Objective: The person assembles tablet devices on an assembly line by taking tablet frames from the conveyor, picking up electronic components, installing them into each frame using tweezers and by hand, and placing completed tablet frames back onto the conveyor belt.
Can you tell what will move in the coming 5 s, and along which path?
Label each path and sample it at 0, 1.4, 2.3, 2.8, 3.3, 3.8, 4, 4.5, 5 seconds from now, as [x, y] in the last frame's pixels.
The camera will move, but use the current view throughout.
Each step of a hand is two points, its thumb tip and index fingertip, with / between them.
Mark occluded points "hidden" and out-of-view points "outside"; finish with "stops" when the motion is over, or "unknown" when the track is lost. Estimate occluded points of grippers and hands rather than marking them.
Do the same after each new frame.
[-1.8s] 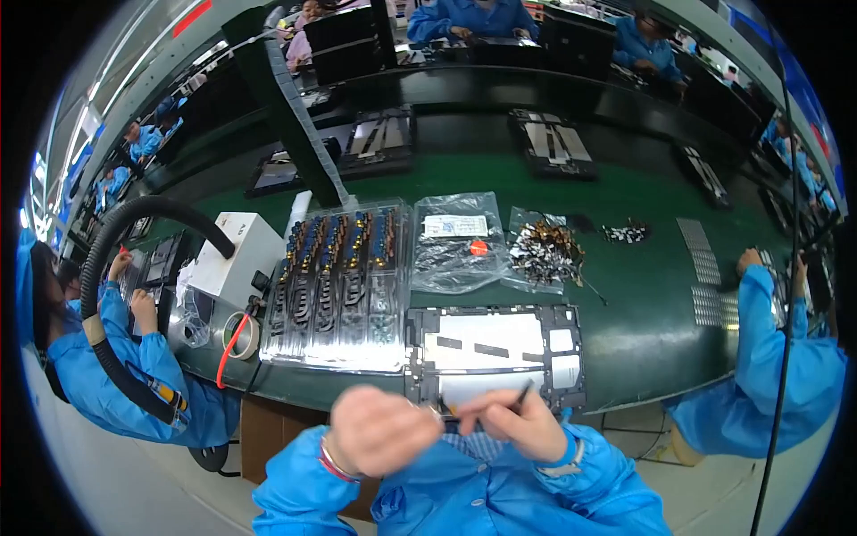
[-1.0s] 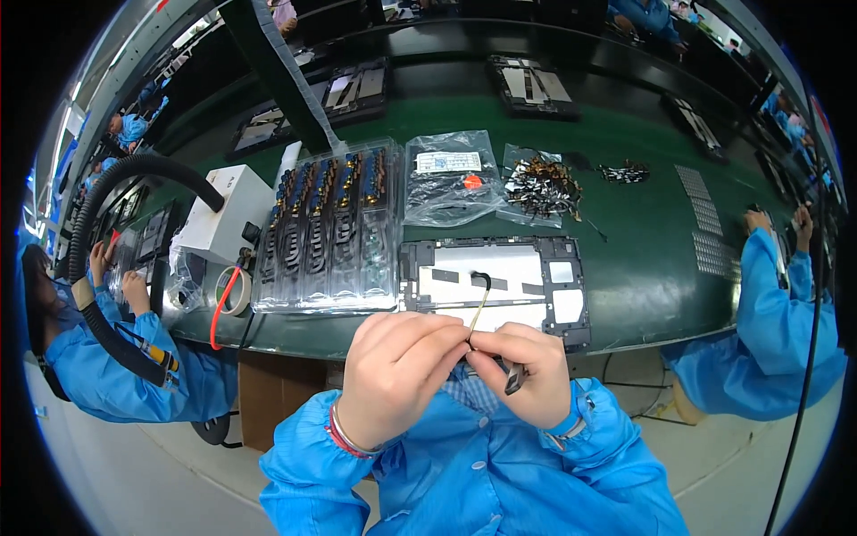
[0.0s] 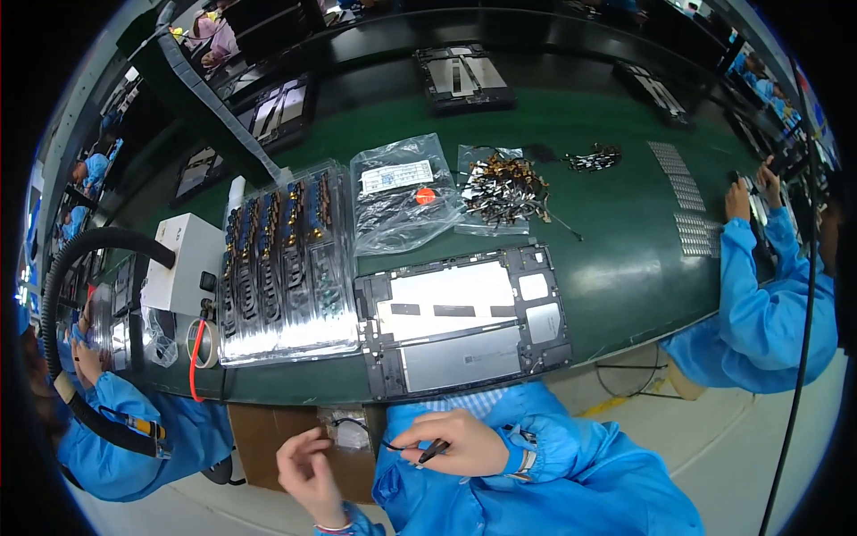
black tweezers: [433, 450] [480, 446] [621, 416] [469, 297] [472, 313] [562, 273] [559, 236] [581, 256] [565, 276]
flex cable with small blue circuit board: [398, 446] [410, 411] [537, 401] [457, 262] [477, 266] [497, 269] [502, 270] stops
left hand: [315, 443]/[304, 433] [405, 414]/[394, 409] [325, 304]/[323, 279] [438, 289]/[435, 230] [444, 292]/[435, 221] [441, 291]/[451, 234] [436, 293]/[454, 243] [429, 302]/[455, 274] [440, 306]/[464, 286]
right hand: [419, 461]/[392, 443] [415, 431]/[415, 417] [535, 395]/[533, 386] [483, 275]/[467, 259] [480, 283]/[467, 267] [559, 261]/[550, 242] [543, 246]/[548, 228] [546, 263]/[549, 249] [541, 270]/[545, 252]

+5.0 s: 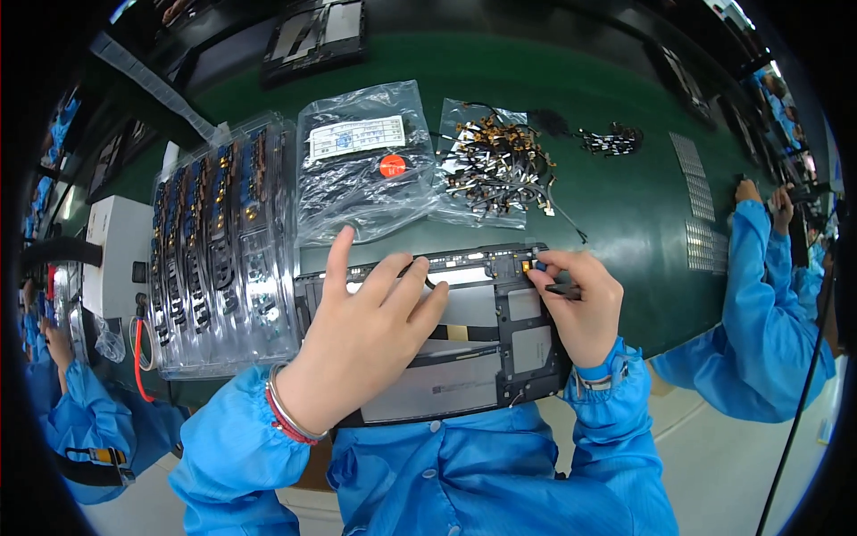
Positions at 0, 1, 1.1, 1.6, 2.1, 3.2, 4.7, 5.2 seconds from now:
black tablet frame with silver panels: [435, 335] [435, 335] [428, 342] [487, 409] [582, 510] [427, 342] [408, 22] [314, 14]
black tweezers: [564, 289] [451, 300] [449, 314] [550, 328] hidden [524, 279] [518, 10] [610, 272]
flex cable with small blue circuit board: [489, 277] [458, 282] hidden hidden hidden [474, 272] hidden hidden
black foam pad: hidden hidden hidden [383, 390] [383, 390] hidden [406, 49] [315, 43]
left hand: [405, 316]/[437, 293] [407, 434]/[440, 423] [403, 426]/[435, 413] [523, 468]/[511, 430] [560, 484]/[610, 473] [330, 416]/[309, 394] [409, 420]/[415, 395] [275, 425]/[255, 376]
right hand: [536, 275]/[544, 255] [477, 281]/[434, 255] [478, 289]/[437, 266] [537, 322]/[529, 265] [665, 365]/[756, 211] [534, 285]/[520, 235] [498, 20]/[502, 17] [560, 286]/[538, 269]

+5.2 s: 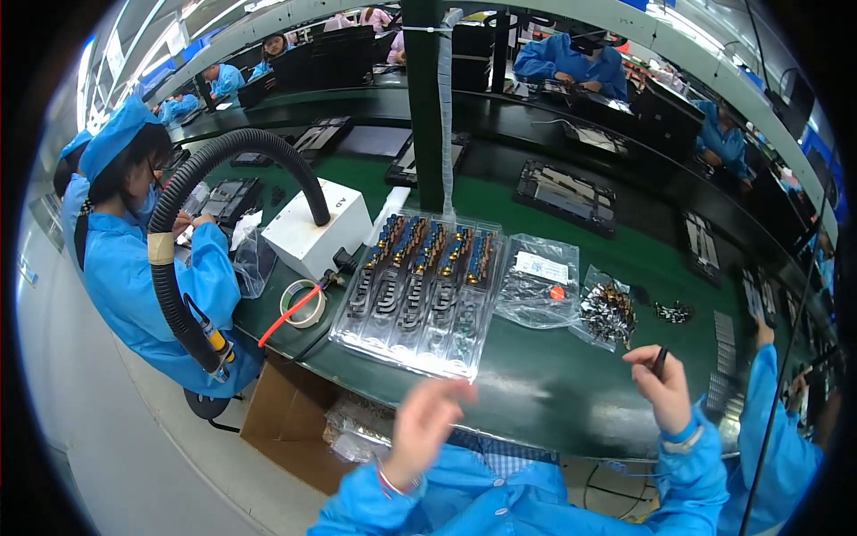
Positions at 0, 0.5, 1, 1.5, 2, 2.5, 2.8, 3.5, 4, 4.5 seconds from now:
black tablet frame with silver panels: [428, 158] [428, 158] [426, 150] [366, 109] [537, 423] [558, 400] [551, 402] [541, 397] stops
black tweezers: [659, 362] [586, 403] [582, 396] [577, 389] [671, 397] [642, 420] [630, 394] [585, 316] [567, 316] [569, 318]
left hand: [454, 398]/[458, 363] [370, 164]/[382, 167] [376, 145]/[386, 149] [376, 136]/[348, 137] [462, 426]/[450, 382] [489, 463]/[478, 413] [476, 447]/[467, 408] [546, 360]/[534, 322] [547, 359]/[533, 330] unknown
right hand: [635, 366]/[627, 357] [577, 388]/[570, 376] [577, 386]/[571, 380] [570, 387]/[564, 375] [663, 400]/[651, 360] [621, 424]/[623, 401] [597, 462]/[620, 426] [561, 321]/[557, 311] [550, 320]/[550, 304] [551, 321]/[550, 306]

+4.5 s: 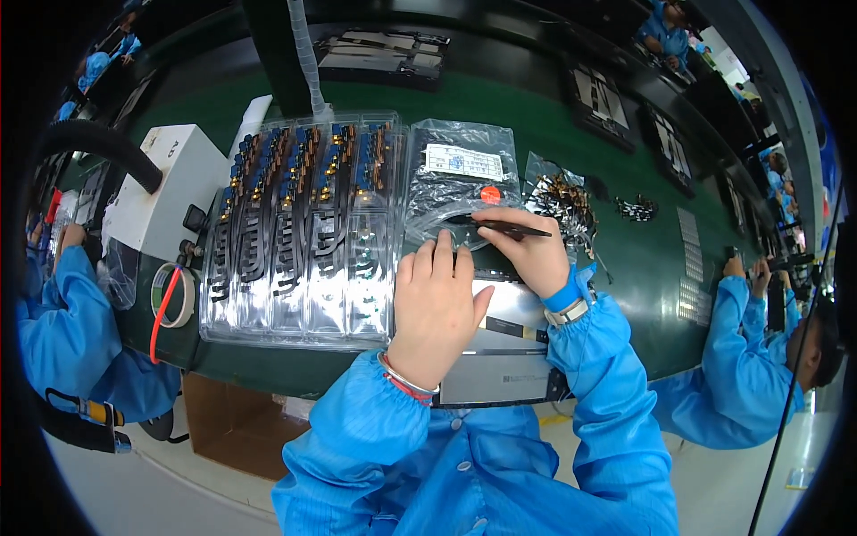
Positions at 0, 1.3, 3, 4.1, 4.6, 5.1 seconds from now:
black tweezers: [506, 226] [509, 228] [503, 226] [498, 454] [182, 401] [192, 423]
right hand: [482, 232]/[477, 213] [484, 237]/[476, 216] [481, 235]/[476, 216] [485, 472]/[470, 461] [156, 411]/[157, 406] [174, 435]/[176, 439]

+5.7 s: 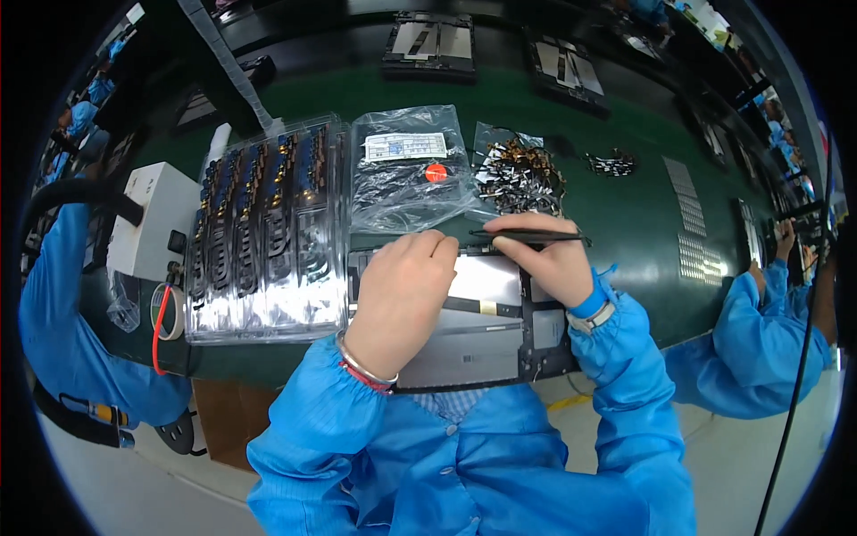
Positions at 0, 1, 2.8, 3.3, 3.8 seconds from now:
black tweezers: [530, 236] [528, 258] [529, 387] [523, 370] [526, 445]
flex cable with small blue circuit board: hidden hidden [251, 249] [455, 369] [472, 385]
left hand: [451, 273]/[455, 249] [449, 279]/[454, 241] [264, 249]/[251, 235] [451, 448]/[469, 443] [446, 424]/[454, 411]
right hand: [497, 245]/[489, 226] [497, 264]/[488, 244] [504, 400]/[488, 397] [463, 394]/[450, 375] [468, 422]/[462, 403]

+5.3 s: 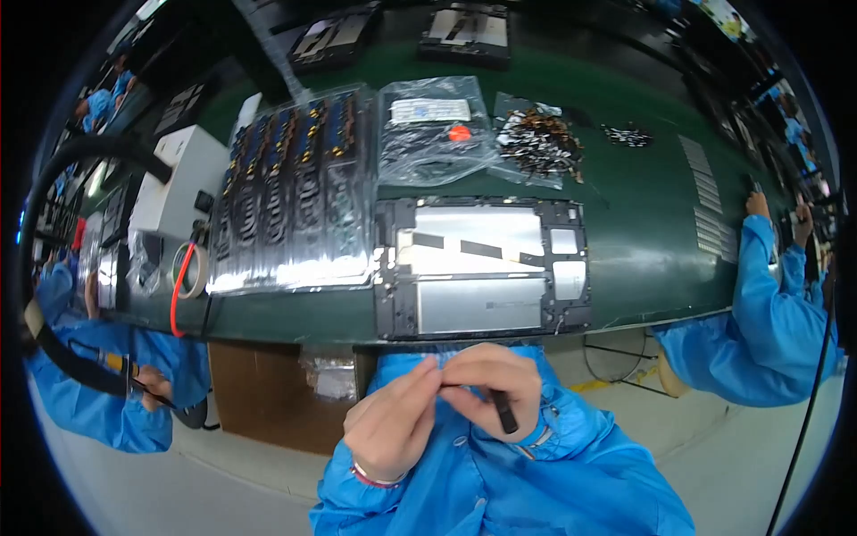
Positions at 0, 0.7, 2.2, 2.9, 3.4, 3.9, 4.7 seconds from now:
black tweezers: [503, 409] [496, 430] [494, 255] [583, 244] [601, 240] [587, 245] [559, 256]
flex cable with small blue circuit board: [442, 379] [434, 376] [483, 204] [528, 224] [531, 226] [526, 223] [517, 218]
left hand: [424, 386]/[428, 367] [414, 377]/[412, 368] [453, 213]/[465, 151] [460, 242]/[489, 190] [456, 260]/[485, 215] [462, 261]/[478, 240] [452, 454]/[463, 447]
right hand: [438, 402]/[437, 376] [438, 395]/[438, 379] [507, 235]/[494, 209] [582, 235]/[580, 213] [574, 228]/[575, 211] unknown

